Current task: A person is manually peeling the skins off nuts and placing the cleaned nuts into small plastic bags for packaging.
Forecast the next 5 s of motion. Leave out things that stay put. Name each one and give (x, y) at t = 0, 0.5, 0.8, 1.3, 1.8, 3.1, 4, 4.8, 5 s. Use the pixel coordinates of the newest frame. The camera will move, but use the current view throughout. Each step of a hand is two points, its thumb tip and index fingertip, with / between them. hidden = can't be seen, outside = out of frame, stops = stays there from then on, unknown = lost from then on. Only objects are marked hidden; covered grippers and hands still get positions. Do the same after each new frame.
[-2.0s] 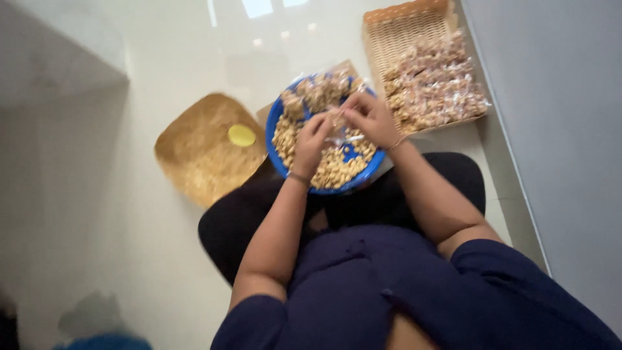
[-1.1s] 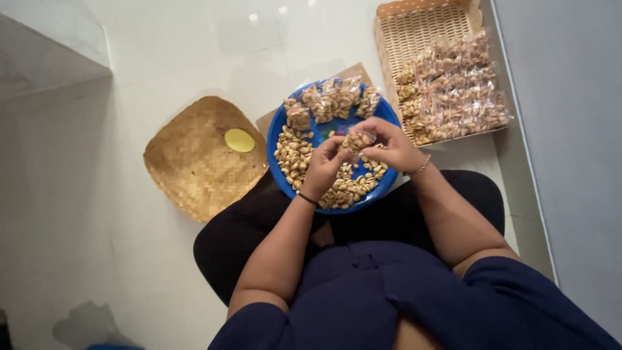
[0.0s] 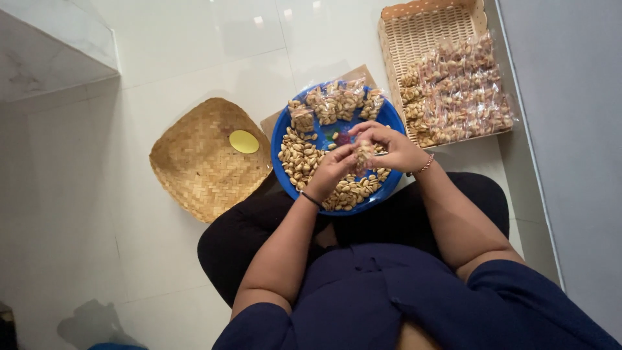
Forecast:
small clear bag of nuts: (363, 153) (356, 145) (356, 142) (354, 138) (352, 142) (361, 106) (364, 110) stops
small clear bag of nuts: hidden hidden hidden hidden hidden hidden (436, 97) (354, 146) (342, 152)
left hand: (357, 154)/(363, 144) (359, 152)/(360, 145) (357, 153)/(355, 138) (353, 148)/(349, 133) (360, 151)/(349, 129) (378, 151)/(366, 118) (319, 176)/(319, 161) (359, 155)/(355, 139) (350, 156)/(347, 142)
right hand: (363, 165)/(355, 146) (358, 155)/(355, 139) (357, 146)/(358, 134) (352, 144)/(355, 124) (361, 137)/(364, 135) (357, 105)/(359, 105) (428, 103)/(436, 102) (366, 138)/(367, 134) (350, 153)/(354, 145)

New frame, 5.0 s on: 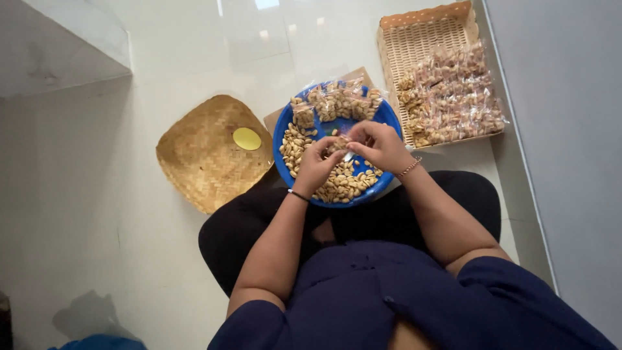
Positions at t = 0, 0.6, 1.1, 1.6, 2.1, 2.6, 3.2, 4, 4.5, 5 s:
small clear bag of nuts: (339, 146) (346, 137) (345, 135) (343, 135) (348, 145) (352, 143) (352, 143) (357, 151) (357, 145) (361, 147)
left hand: (346, 150)/(344, 137) (348, 143)/(348, 132) (341, 147)/(342, 131) (341, 148)/(340, 131) (343, 148)/(347, 138) (356, 149)/(349, 132) (357, 152)/(351, 134) (356, 151)/(357, 141) (356, 149)/(355, 132) (363, 160)/(359, 138)
right hand: (347, 146)/(351, 139) (451, 118)/(415, 98) (387, 228)/(362, 229) (407, 223)/(383, 231) (386, 148)/(368, 115) (355, 147)/(354, 132) (361, 141)/(363, 132) (367, 155)/(360, 145) (363, 143)/(367, 134) (360, 157)/(358, 127)

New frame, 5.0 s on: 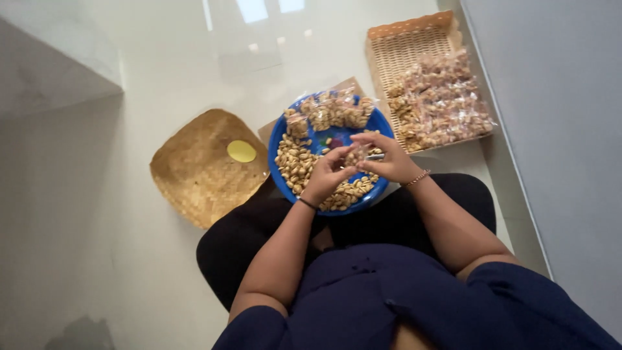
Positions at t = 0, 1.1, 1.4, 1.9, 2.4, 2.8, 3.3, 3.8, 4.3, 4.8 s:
small clear bag of nuts: (357, 156) (354, 160) (353, 134) (337, 119) stops
small clear bag of nuts: hidden hidden hidden hidden hidden (418, 114) (417, 112) (346, 147) (351, 156) (349, 149)
left hand: (359, 168)/(354, 146) (357, 167)/(354, 153) (346, 156)/(341, 155) (353, 158)/(345, 134) (373, 177)/(367, 149) (371, 187)/(364, 155) (372, 186)/(367, 152) (340, 153)/(345, 150) (342, 152)/(349, 155) (353, 154)/(352, 142)
right hand: (356, 165)/(352, 136) (358, 158)/(361, 157) (353, 129)/(353, 126) (340, 109)/(339, 105) (426, 110)/(430, 122) (412, 122)/(417, 124) (417, 115)/(422, 114) (361, 144)/(363, 144) (359, 160)/(352, 150) (351, 161)/(350, 137)

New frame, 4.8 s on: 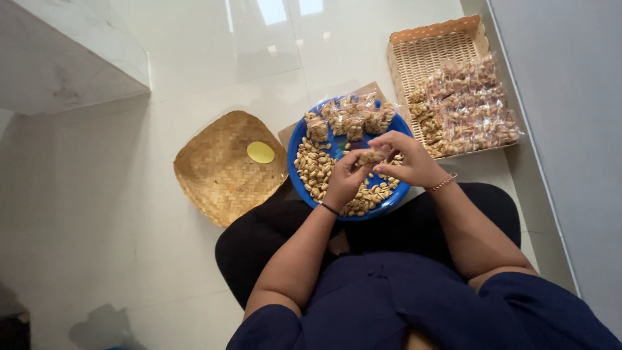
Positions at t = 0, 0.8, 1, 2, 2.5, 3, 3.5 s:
small clear bag of nuts: (370, 157) (366, 165) (360, 159) (376, 136) (372, 125) stops
left hand: (374, 162)/(373, 150) (363, 166)/(371, 155) (357, 159)/(364, 156) (377, 171)/(376, 151) (382, 175)/(373, 145) stops
right hand: (372, 169)/(372, 145) (372, 165)/(373, 159) (408, 172)/(385, 158) (381, 137)/(381, 130) (431, 104)/(429, 104) (434, 100)/(437, 106) (427, 83)/(431, 85)

